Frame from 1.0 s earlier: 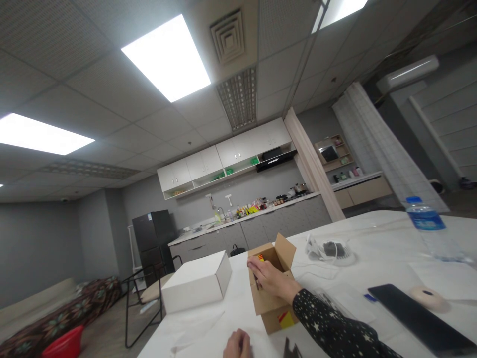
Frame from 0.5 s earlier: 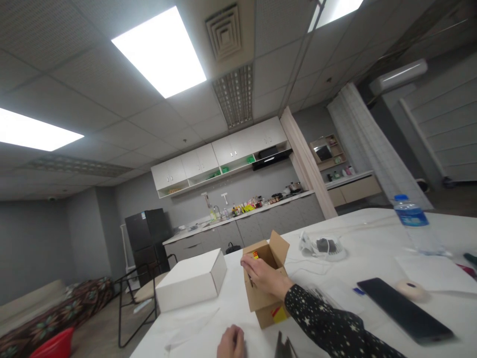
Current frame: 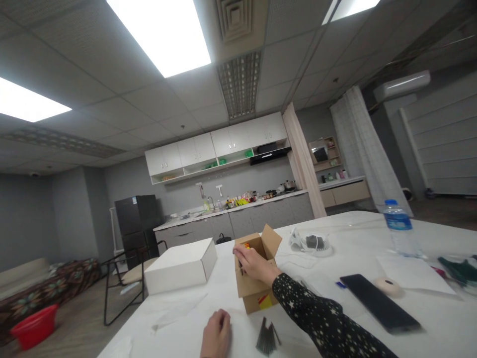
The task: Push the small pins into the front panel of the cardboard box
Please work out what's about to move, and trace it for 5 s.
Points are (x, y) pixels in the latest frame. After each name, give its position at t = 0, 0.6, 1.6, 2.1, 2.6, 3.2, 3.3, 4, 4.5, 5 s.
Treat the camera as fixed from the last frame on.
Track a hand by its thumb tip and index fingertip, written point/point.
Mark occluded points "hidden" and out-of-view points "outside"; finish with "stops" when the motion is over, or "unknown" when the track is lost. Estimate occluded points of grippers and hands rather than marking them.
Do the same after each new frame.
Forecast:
thin dark metal pin: (241, 267) (232, 267) (227, 268) (222, 276) hidden hidden hidden hidden hidden hidden
left hand: (227, 315)/(229, 324) (219, 317)/(222, 326) (231, 322)/(232, 296) (227, 326)/(229, 300) (225, 327)/(227, 299) (223, 315)/(225, 301) (223, 308)/(225, 299) (233, 301)/(235, 306) (235, 304)/(236, 310) (235, 304)/(236, 311)
right hand: (236, 252)/(233, 259) (230, 255)/(228, 259) (227, 264)/(221, 257) (224, 281)/(221, 274) (226, 288)/(223, 278) (246, 338)/(239, 337) (247, 346)/(238, 339) (250, 352)/(244, 350) (245, 351)/(243, 351) (250, 346)/(243, 350)

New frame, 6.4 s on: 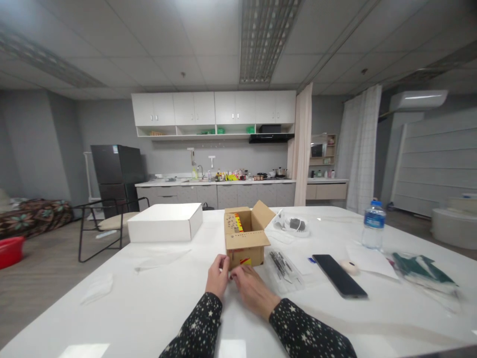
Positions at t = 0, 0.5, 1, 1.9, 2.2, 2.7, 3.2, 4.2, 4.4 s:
thin dark metal pin: hidden (234, 270) (235, 270) (233, 269) (234, 269) (235, 269) (252, 258) (240, 241) (240, 240)
right hand: (238, 278)/(232, 281) (241, 270)/(237, 270) (240, 272)/(234, 273) (238, 271)/(233, 271) (240, 270)/(235, 272) (239, 271)/(235, 272) (258, 255)/(255, 255) (239, 242)/(239, 243) (240, 243)/(239, 242)

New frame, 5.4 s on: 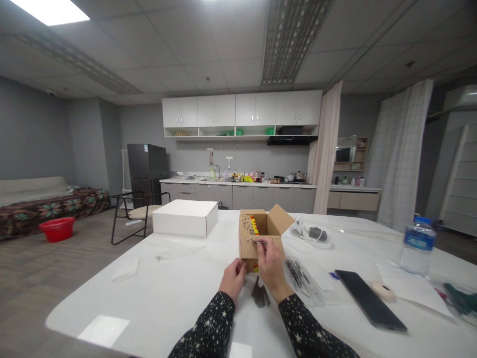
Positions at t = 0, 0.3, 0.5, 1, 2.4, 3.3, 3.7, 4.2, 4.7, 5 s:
thin dark metal pin: (256, 241) (256, 240) (256, 239) (256, 238) (250, 232) (250, 231) hidden hidden hidden hidden
right hand: (260, 244)/(257, 243) (259, 243)/(256, 242) (259, 243)/(256, 242) (258, 240)/(255, 240) (253, 234)/(248, 220) (252, 234)/(252, 221) (250, 239)/(249, 230) (248, 245)/(248, 236) (248, 251)/(249, 235) (252, 259)/(247, 245)

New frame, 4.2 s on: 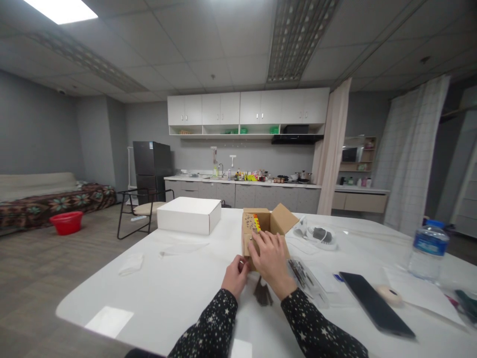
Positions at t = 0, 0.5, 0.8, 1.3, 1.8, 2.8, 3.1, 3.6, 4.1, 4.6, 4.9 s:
right hand: (252, 244)/(252, 234) (252, 250)/(253, 234) (256, 258)/(252, 244) (252, 283)/(248, 285) (247, 295)/(244, 283) (254, 293)/(247, 289) (257, 292)/(252, 291) (258, 292)/(254, 295) (258, 293)/(256, 296) (258, 295)/(251, 275) (257, 296)/(256, 280)

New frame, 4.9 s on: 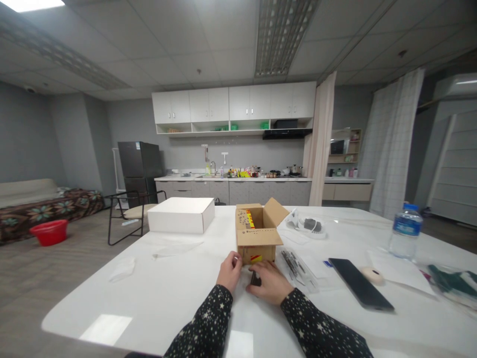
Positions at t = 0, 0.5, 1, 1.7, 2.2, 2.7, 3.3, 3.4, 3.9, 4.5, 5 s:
thin dark metal pin: hidden hidden hidden (244, 275) (246, 264) (247, 263) (249, 260) (249, 259) (247, 258) (250, 255) (252, 228)
right hand: (250, 289)/(249, 273) (248, 288)/(250, 283) (247, 278)/(250, 283) (244, 277)/(247, 281) (250, 263)/(250, 267) (253, 252)/(248, 261) (250, 257)/(251, 254) (250, 256)/(250, 254) (249, 261)/(247, 256) (253, 257)/(247, 254) (257, 223)/(254, 220)

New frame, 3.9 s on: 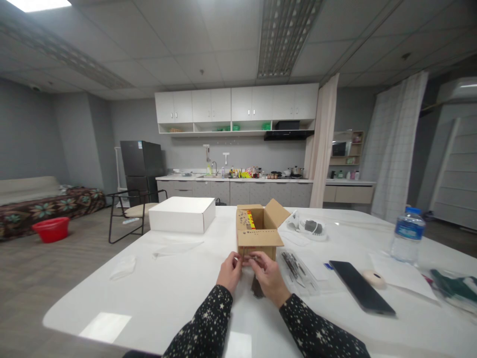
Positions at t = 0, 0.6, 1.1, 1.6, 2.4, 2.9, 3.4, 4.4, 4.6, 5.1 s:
thin dark metal pin: (248, 259) (251, 256) (253, 229) (250, 230) (248, 228) (247, 229) (247, 230) (246, 233) hidden hidden
right hand: (250, 261)/(248, 257) (254, 258)/(249, 254) (258, 224)/(255, 221) (254, 227)/(251, 226) (251, 228)/(249, 229) (251, 229)/(248, 231) (251, 230)/(247, 224) (250, 234)/(248, 236) (247, 238)/(244, 235) (243, 253)/(239, 238)

